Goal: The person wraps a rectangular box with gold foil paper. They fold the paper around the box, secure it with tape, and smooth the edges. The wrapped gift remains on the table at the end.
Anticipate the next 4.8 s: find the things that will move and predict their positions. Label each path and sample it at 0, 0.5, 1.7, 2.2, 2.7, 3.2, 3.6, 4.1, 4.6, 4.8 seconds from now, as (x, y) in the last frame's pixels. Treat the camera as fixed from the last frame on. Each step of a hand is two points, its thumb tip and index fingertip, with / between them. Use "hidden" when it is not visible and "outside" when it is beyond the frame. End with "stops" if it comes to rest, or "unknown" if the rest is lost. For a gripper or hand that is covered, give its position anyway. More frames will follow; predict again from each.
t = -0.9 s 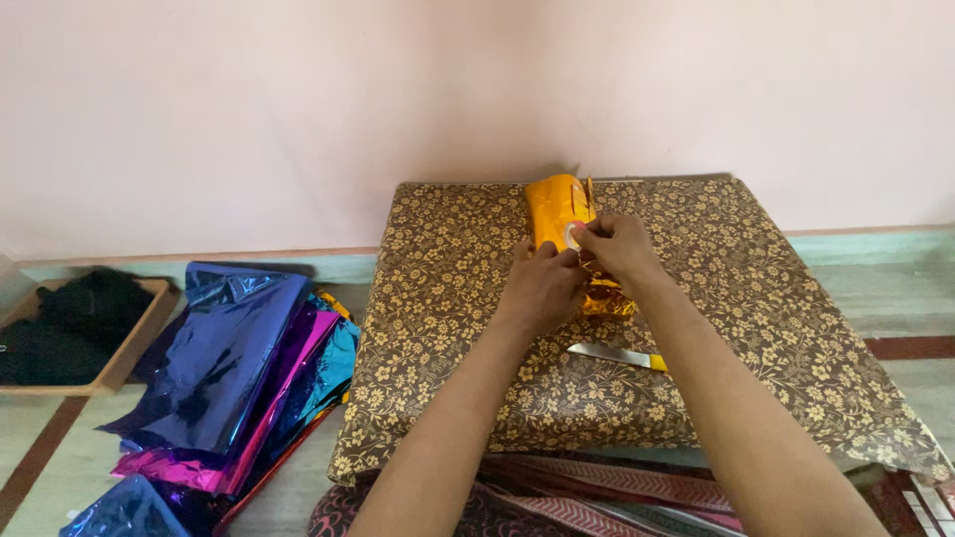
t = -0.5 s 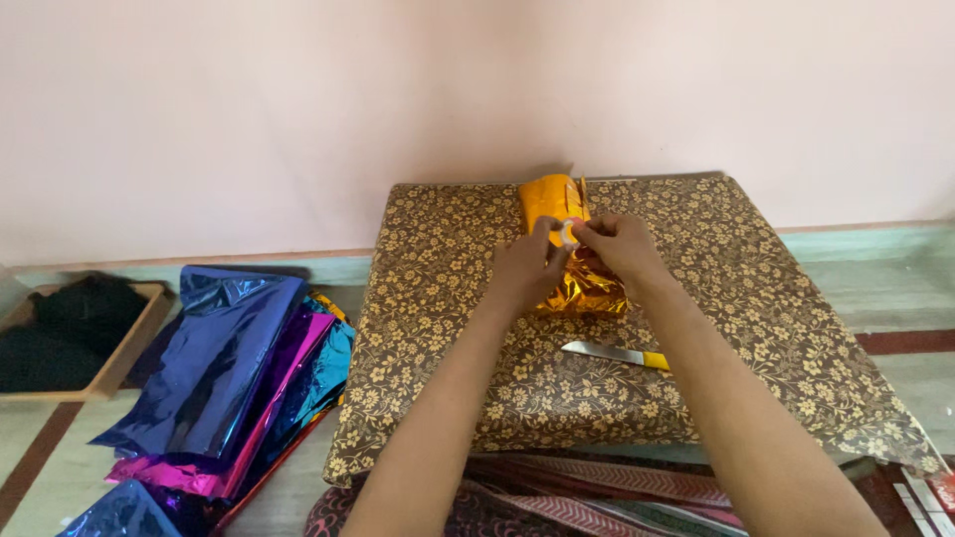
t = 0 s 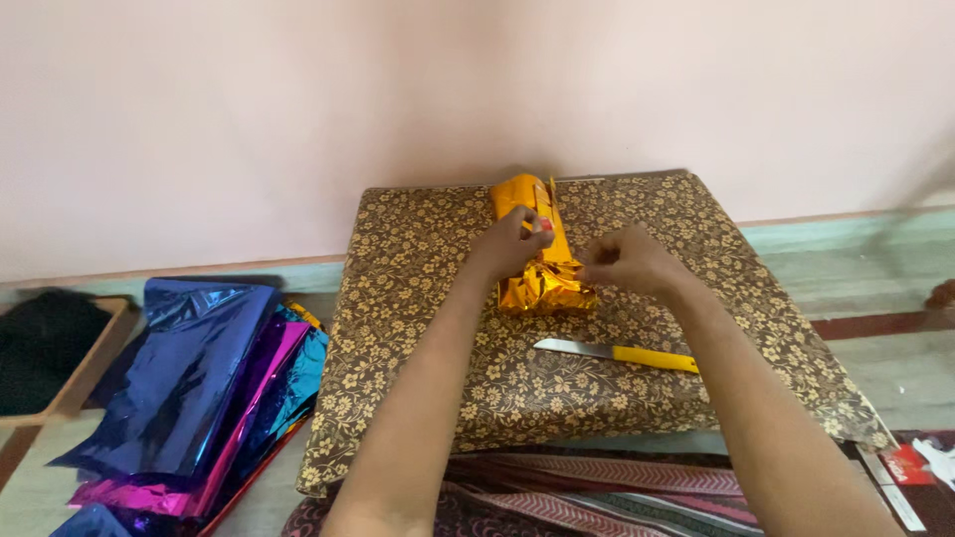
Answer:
small roll of clear tape: (539, 227) (529, 220) (525, 224) (524, 223) (528, 223) (527, 221) (523, 222) (523, 223) (513, 223) (513, 223)
yellow-handled knife: (615, 352) (627, 341) (595, 245) (595, 246) (597, 247) (599, 248) (601, 249) (604, 251) (647, 249) (635, 262)
left hand: (550, 238)/(532, 224) (540, 220)/(529, 222) (539, 249)/(533, 210) (537, 239)/(530, 206) (540, 240)/(532, 207) (540, 238)/(531, 206) (537, 237)/(526, 208) (533, 243)/(527, 210) (525, 239)/(518, 205) (526, 237)/(517, 203)
right hand: (583, 281)/(591, 276) (615, 348)/(615, 339) (555, 246)/(557, 248) (552, 252)/(559, 255) (554, 253)/(565, 251) (558, 248)/(561, 239) (562, 248)/(572, 253) (568, 252)/(583, 262) (599, 238)/(618, 244) (602, 250)/(611, 246)

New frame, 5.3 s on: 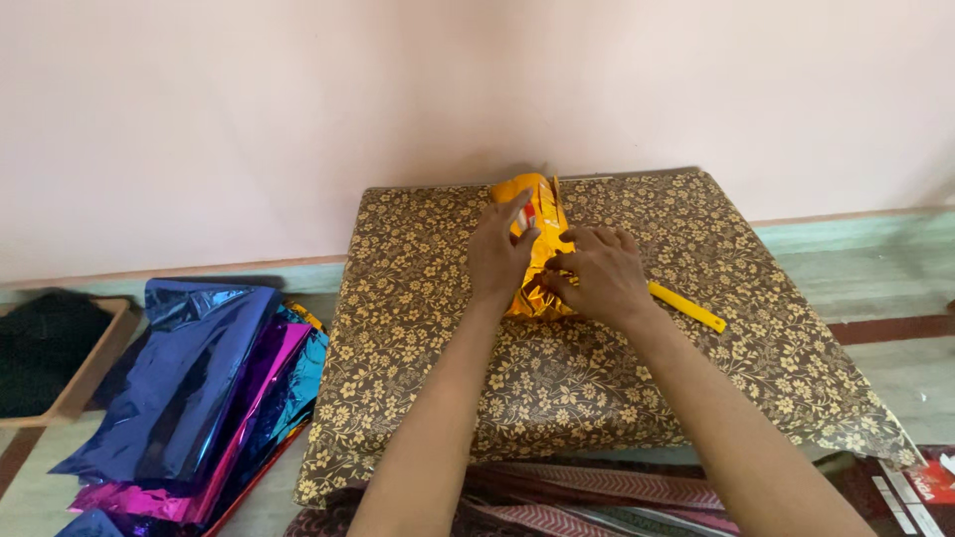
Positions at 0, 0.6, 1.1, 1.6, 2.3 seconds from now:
small roll of clear tape: (525, 216) (524, 224) (522, 221) (566, 232) (590, 205)
left hand: (539, 234)/(528, 194) (537, 237)/(519, 202) (535, 234)/(516, 201) (574, 245)/(556, 202) (599, 214)/(588, 199)
right hand: (548, 283)/(554, 268) (545, 282)/(557, 256) (556, 280)/(557, 268) (578, 227)/(569, 218) (612, 225)/(614, 219)

